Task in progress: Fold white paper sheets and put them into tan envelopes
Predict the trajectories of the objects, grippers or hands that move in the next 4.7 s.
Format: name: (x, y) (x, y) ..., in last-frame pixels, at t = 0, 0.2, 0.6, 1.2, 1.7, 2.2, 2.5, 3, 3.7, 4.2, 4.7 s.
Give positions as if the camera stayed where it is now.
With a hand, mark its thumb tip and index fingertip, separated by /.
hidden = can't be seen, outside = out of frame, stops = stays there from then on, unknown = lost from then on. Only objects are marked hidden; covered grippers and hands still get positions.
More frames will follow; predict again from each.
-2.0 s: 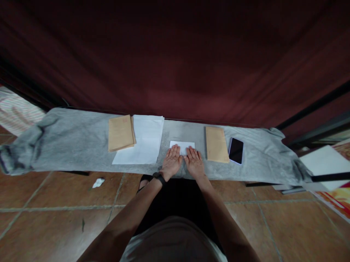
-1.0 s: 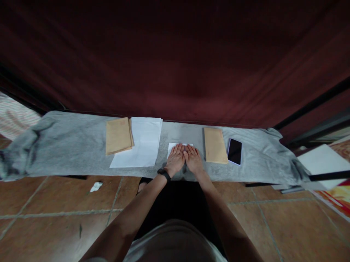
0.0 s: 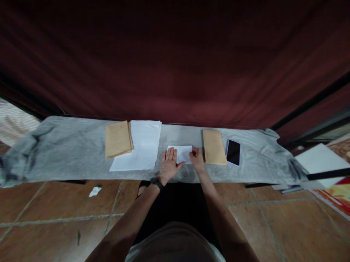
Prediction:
left hand: (183, 163)/(176, 151) (183, 159)/(180, 151) (173, 157)/(178, 157) (182, 174)/(182, 163) (178, 177)/(181, 165) (178, 178)/(175, 165) (175, 178)/(171, 165) (174, 178)/(169, 165) (184, 171)/(181, 160) (183, 168)/(178, 157) (175, 167)/(172, 156)
right hand: (191, 153)/(191, 149) (189, 151)/(186, 148) (190, 159)/(188, 157) (192, 163)/(192, 157) (179, 173)/(178, 163) (183, 176)/(185, 164) (188, 176)/(190, 165) (181, 169)/(183, 159) (182, 170)/(180, 159) (183, 168)/(182, 158) (189, 168)/(191, 159)

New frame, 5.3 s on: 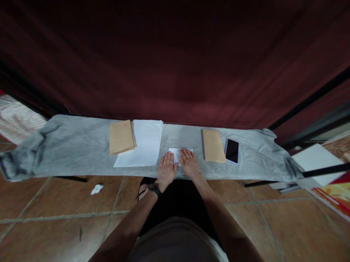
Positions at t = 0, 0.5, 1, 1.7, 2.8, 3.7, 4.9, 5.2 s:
left hand: (176, 164)/(173, 154) (179, 162)/(176, 153) (184, 158)/(180, 150) (179, 160)/(175, 150) (179, 161)/(174, 151) (182, 176)/(182, 164) (177, 178)/(178, 164) (176, 179)/(175, 165)
right hand: (181, 158)/(181, 151) (182, 159)/(182, 151) (183, 159)/(182, 151) (186, 160)/(189, 151) (185, 170)/(188, 160) (186, 170)/(188, 160) (186, 176)/(185, 166) (189, 176)/(189, 166)

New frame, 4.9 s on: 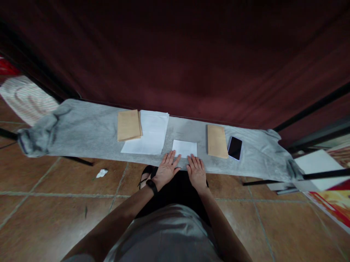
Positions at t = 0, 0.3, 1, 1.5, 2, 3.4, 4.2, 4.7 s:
right hand: (188, 167)/(188, 157) (191, 167)/(192, 158) (194, 161)/(194, 155) (195, 153)/(195, 152) unknown

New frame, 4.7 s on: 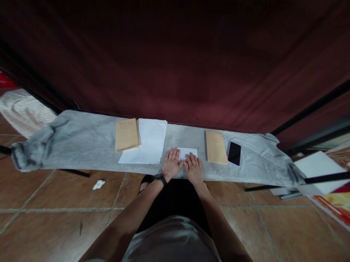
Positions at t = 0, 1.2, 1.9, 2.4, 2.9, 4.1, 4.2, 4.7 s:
left hand: (182, 161)/(179, 151) (181, 170)/(184, 162) (181, 170)/(184, 162) (178, 171)/(178, 160) (188, 174)/(187, 163) (188, 161)/(186, 152) (187, 160)/(185, 150) (185, 157)/(182, 148)
right hand: (185, 163)/(187, 155) (193, 167)/(199, 159) (186, 171)/(187, 162) (189, 172)/(190, 162) stops

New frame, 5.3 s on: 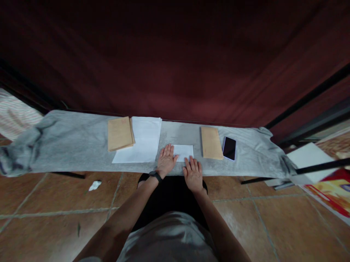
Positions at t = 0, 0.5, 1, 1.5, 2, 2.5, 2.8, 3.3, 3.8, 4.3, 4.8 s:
left hand: (177, 156)/(173, 147) (185, 164)/(186, 155) (184, 168)/(184, 157) (183, 170)/(185, 158) (182, 171)/(183, 159) (182, 171)/(183, 159) (180, 170)/(182, 159) (180, 172)/(182, 160) (179, 171)/(179, 159) (176, 169)/(174, 159) (185, 170)/(183, 159)

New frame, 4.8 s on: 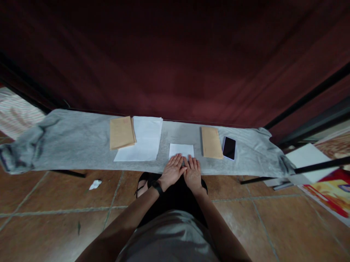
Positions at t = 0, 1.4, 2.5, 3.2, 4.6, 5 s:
left hand: (186, 169)/(184, 158) (182, 154)/(180, 146) (179, 153)/(179, 145) (178, 153)/(175, 144) (188, 161)/(187, 153) (185, 161)/(182, 151)
right hand: (185, 168)/(184, 158) (183, 167)/(185, 158) (181, 152)/(181, 146) (186, 155)/(189, 147) stops

